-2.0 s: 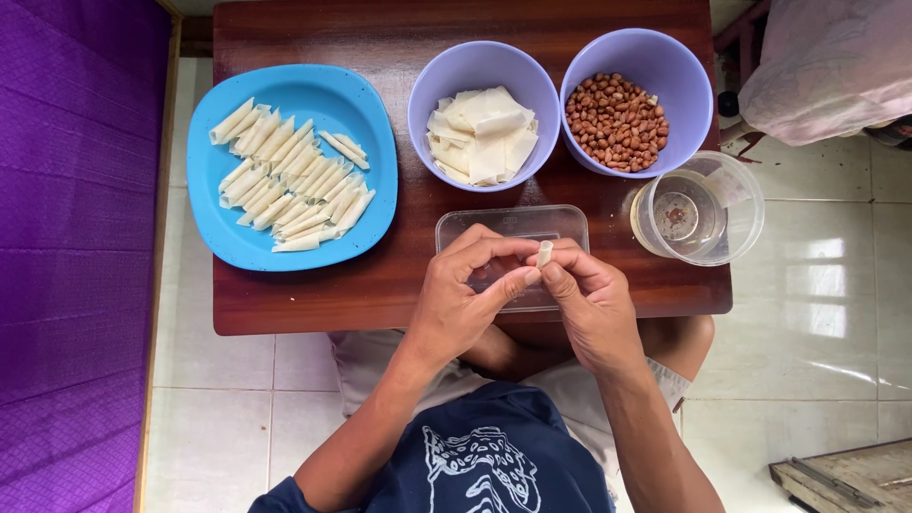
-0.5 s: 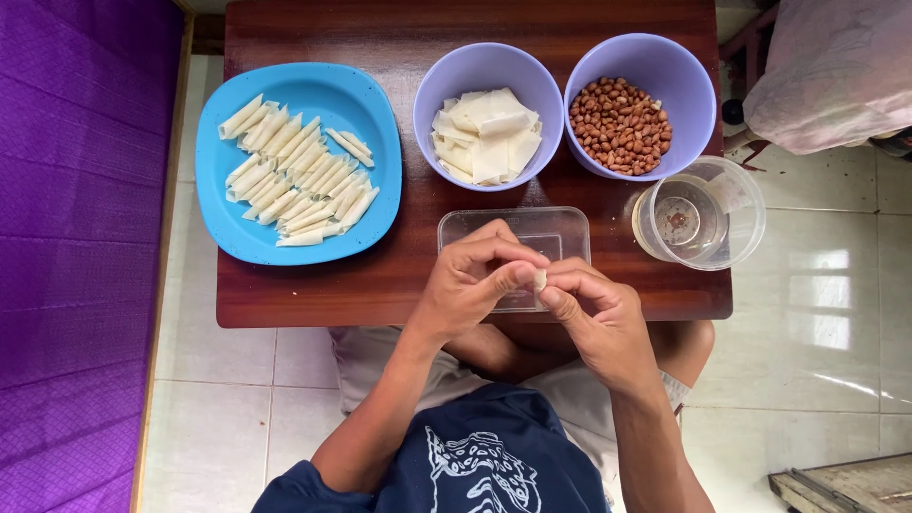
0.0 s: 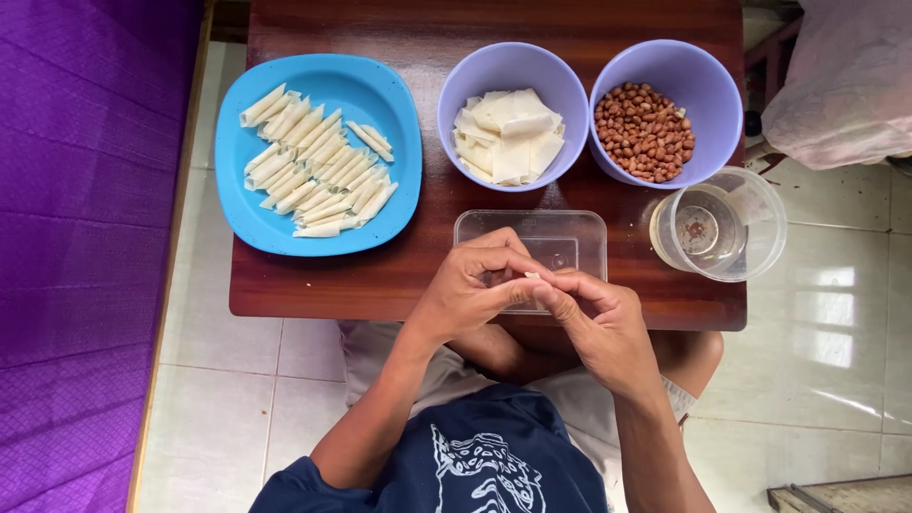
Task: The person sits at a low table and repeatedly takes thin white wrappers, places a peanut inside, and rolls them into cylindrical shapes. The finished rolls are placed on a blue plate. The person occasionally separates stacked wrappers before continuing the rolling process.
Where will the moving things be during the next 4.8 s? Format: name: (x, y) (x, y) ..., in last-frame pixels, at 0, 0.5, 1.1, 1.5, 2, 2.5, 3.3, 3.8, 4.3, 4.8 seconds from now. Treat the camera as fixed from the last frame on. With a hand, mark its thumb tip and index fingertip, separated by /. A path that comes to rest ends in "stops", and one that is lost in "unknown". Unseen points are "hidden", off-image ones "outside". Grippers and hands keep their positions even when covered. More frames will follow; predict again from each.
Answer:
rolled white wrapper: (533, 276) (388, 153) (381, 120) (374, 117) (381, 132) stops
thin white wrapper: hidden hidden hidden hidden hidden (510, 117) (547, 255) (543, 261) (551, 245) (544, 273)
left hand: (548, 295)/(549, 279) (326, 130)/(336, 154) (340, 101)/(342, 94) (338, 99)/(342, 93) (331, 104)/(335, 94) (491, 116)/(501, 96) (533, 245)/(550, 232) (533, 259)/(538, 264) (527, 257)/(528, 265) (538, 267)/(539, 264)
right hand: (542, 292)/(529, 292) (401, 163)/(422, 174) (404, 116)/(414, 117) (391, 112)/(399, 120) (430, 99)/(424, 90) (534, 143)/(530, 119) (563, 249)/(561, 209) (568, 249)/(554, 246) (560, 251)/(549, 249) (551, 251)/(544, 247)

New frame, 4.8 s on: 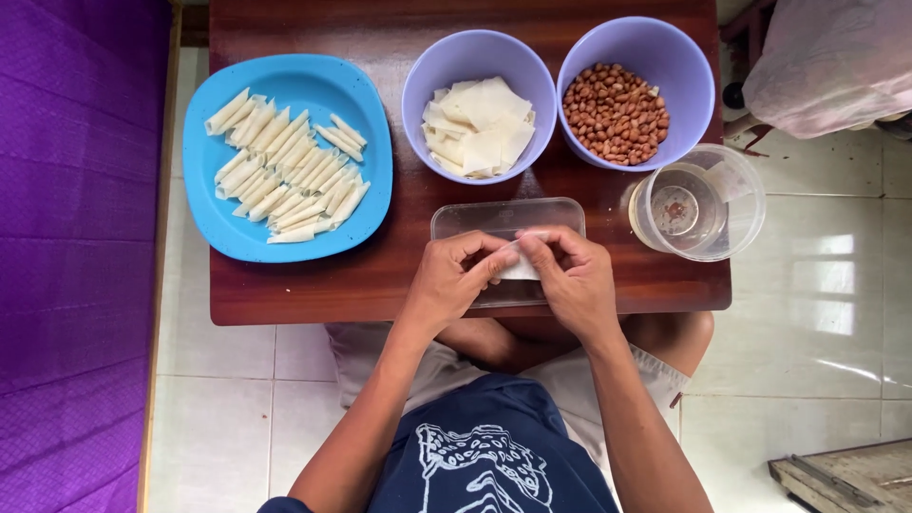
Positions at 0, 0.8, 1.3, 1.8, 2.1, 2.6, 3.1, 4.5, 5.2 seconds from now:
left hand: (513, 257)/(514, 254) (506, 252)/(515, 245) (512, 255)/(517, 250) (503, 237)/(516, 248) (510, 231)/(517, 240) (501, 229)/(511, 235) (515, 245)/(515, 241) stops
right hand: (524, 240)/(517, 237) (545, 227)/(532, 236) (529, 236)/(524, 237) (531, 243)/(531, 214) (529, 247)/(531, 217) (527, 254)/(532, 218) (524, 247)/(540, 214) stops

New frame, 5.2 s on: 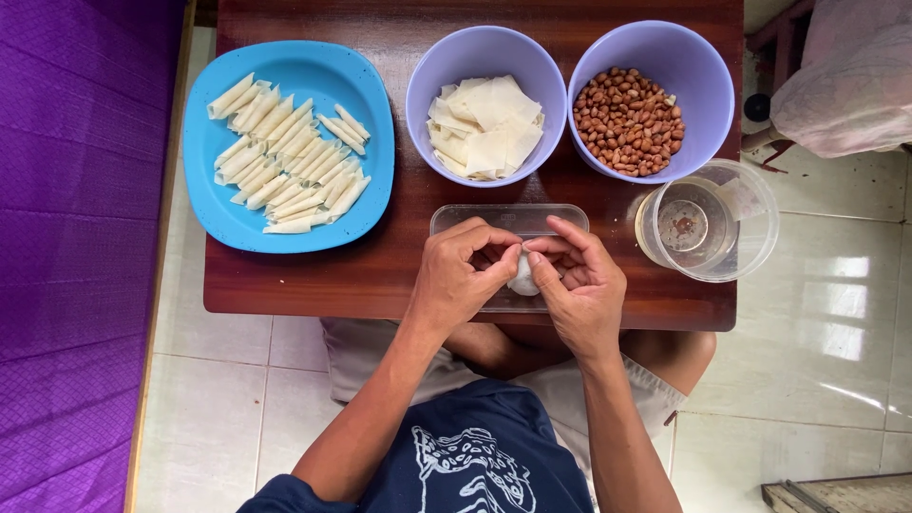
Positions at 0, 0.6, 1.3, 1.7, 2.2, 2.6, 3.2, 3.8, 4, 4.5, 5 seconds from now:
thin white wrapper: (523, 276) (521, 277) (523, 279) (523, 279) (523, 279) (524, 280) (517, 262) (500, 246) (506, 248) (512, 241) (510, 242)
left hand: (521, 250)/(517, 245) (518, 249)/(516, 247) (519, 254)/(515, 251) (517, 253)/(514, 250) (514, 254)/(518, 251) (515, 253)/(517, 252) (505, 238)/(507, 233) (478, 239)/(489, 229) (491, 261)/(494, 237) (506, 303)/(507, 245) (574, 125)/(578, 96)
right hand: (528, 255)/(549, 216) (525, 256)/(547, 215) (528, 256)/(550, 216) (528, 257)/(549, 217) (530, 259)/(552, 217) (532, 260)/(553, 218) (529, 259)/(548, 218) (492, 276)/(493, 262) (506, 279)/(504, 265) (505, 297)/(514, 250) (599, 152)/(612, 102)

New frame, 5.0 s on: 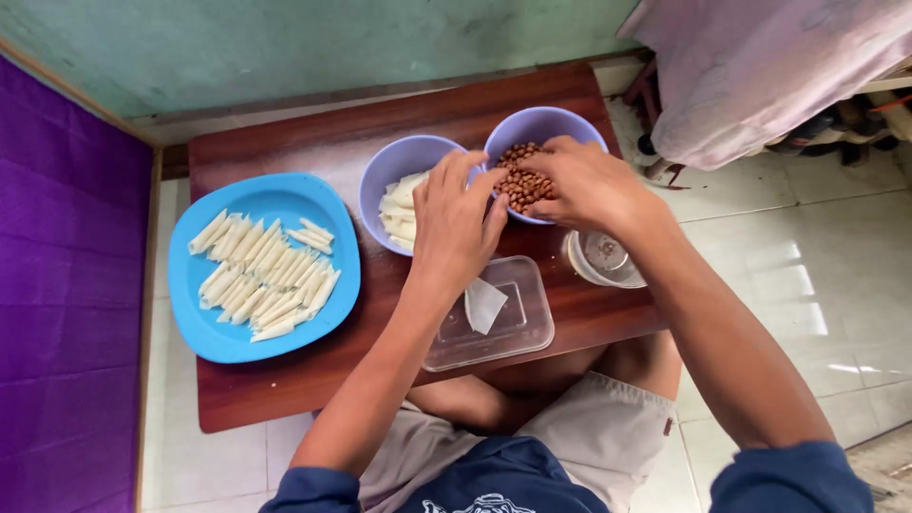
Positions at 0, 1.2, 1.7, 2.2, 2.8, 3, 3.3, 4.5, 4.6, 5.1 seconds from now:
thin white wrapper: (483, 305) (483, 305) (483, 305) (483, 305) (499, 291) (495, 304) (494, 307) (500, 300) stops
purple bowl of wrappers: (415, 194) (415, 194) (415, 194) (415, 194) (443, 201) (439, 210) (437, 206) (432, 197) stops
left hand: (506, 197)/(503, 176) (504, 190)/(501, 186) (504, 190)/(503, 185) (505, 193)/(505, 189) (487, 315)/(486, 312) (481, 301)/(481, 296) (445, 258)/(449, 258) (485, 330)/(483, 326) stops
right hand: (535, 212)/(534, 172) (566, 153)/(533, 147) (556, 177)/(544, 181) (553, 194)/(542, 171) (501, 316)/(494, 312) (504, 311)/(496, 308) (504, 313)/(497, 310) (500, 320)/(498, 319) (501, 322)/(499, 323) (493, 337)/(496, 315)

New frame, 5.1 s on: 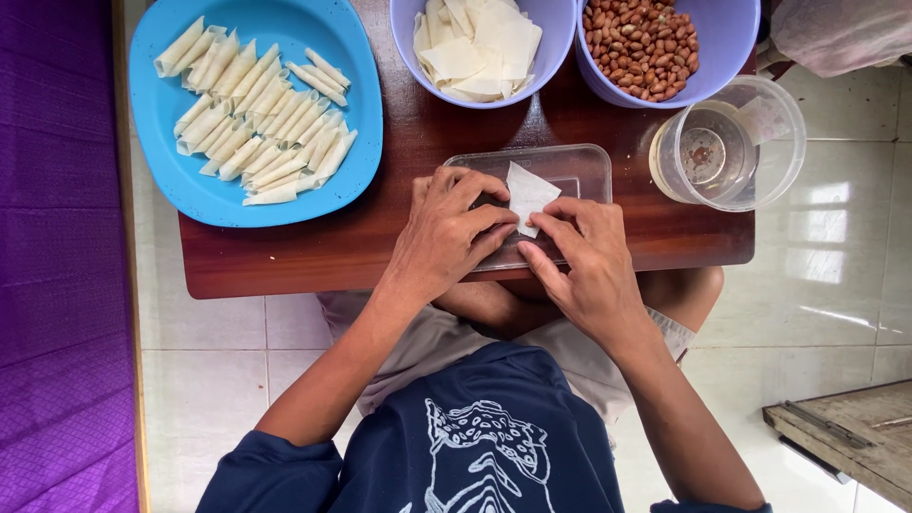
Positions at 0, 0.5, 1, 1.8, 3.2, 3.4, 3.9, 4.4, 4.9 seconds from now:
right hand: (522, 241)/(531, 216) (530, 228)/(529, 223) stops

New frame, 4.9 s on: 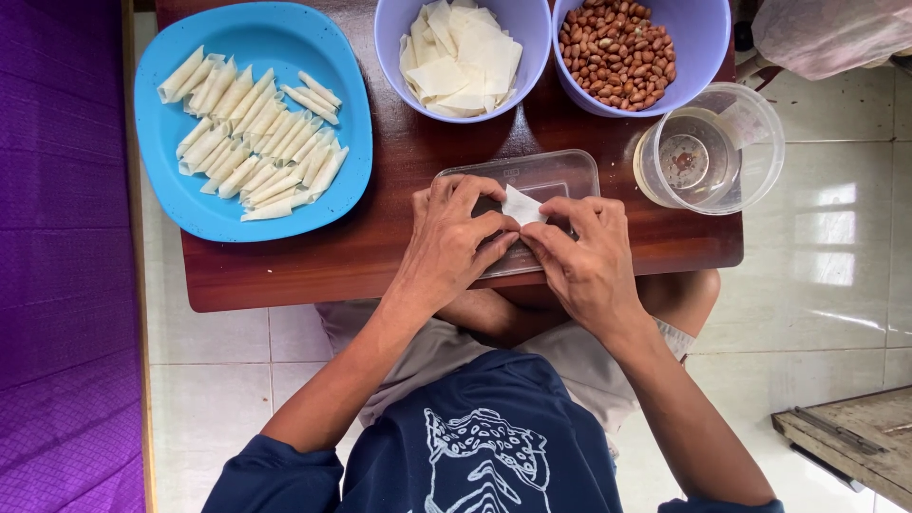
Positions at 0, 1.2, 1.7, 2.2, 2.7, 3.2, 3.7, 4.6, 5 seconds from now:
thin white wrapper: (520, 208) (510, 211) (508, 208) (500, 201) (497, 194) (496, 193) (463, 244) hidden hidden
left hand: (516, 235)/(512, 229) (509, 231)/(504, 226) (505, 225)/(495, 223) (497, 219)/(485, 214) (491, 217)/(481, 214) (474, 211)/(469, 209) (467, 262)/(469, 266) (444, 340)/(480, 308) (448, 344)/(475, 308)
right hand: (524, 230)/(522, 230) (523, 222)/(521, 218) (518, 216)/(517, 216) (511, 206)/(507, 205) (510, 202)/(497, 201) (508, 208)/(488, 203) (465, 254)/(453, 259) (455, 323)/(449, 316) (454, 333)/(449, 324)

